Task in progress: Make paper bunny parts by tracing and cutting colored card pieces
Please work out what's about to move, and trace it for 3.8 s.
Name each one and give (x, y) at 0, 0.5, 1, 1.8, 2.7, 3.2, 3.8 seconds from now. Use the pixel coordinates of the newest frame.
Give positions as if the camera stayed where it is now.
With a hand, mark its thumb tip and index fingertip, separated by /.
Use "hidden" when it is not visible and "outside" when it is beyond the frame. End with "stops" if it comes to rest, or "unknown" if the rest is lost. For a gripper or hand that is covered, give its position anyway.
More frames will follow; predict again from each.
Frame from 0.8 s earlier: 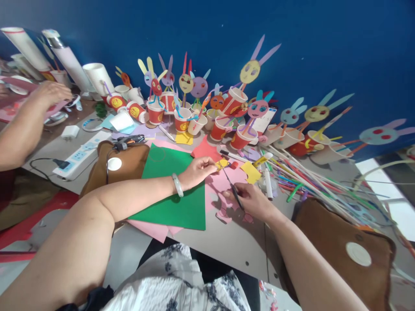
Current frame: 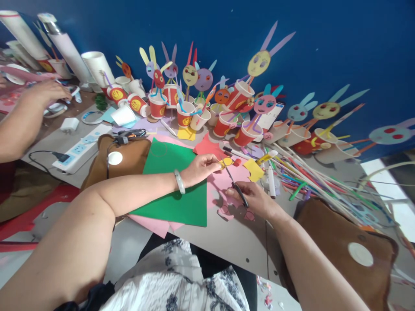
black-handled scissors: (236, 187) (235, 186) (236, 185) (236, 185) (242, 181) (240, 180) (238, 180)
small yellow card piece: (224, 162) (224, 163) (224, 163) (223, 163) (219, 170) (223, 172) (228, 178)
left hand: (223, 165)/(219, 168) (224, 166)/(218, 168) (223, 165)/(218, 168) (225, 166)/(217, 168) (222, 170)/(218, 173) (226, 173)/(222, 176) (234, 180)/(227, 181)
right hand: (223, 192)/(239, 199) (223, 190)/(240, 198) (224, 189)/(243, 198) (225, 190)/(243, 200) (228, 180)/(247, 191) (232, 181)/(247, 190) (230, 182)/(234, 188)

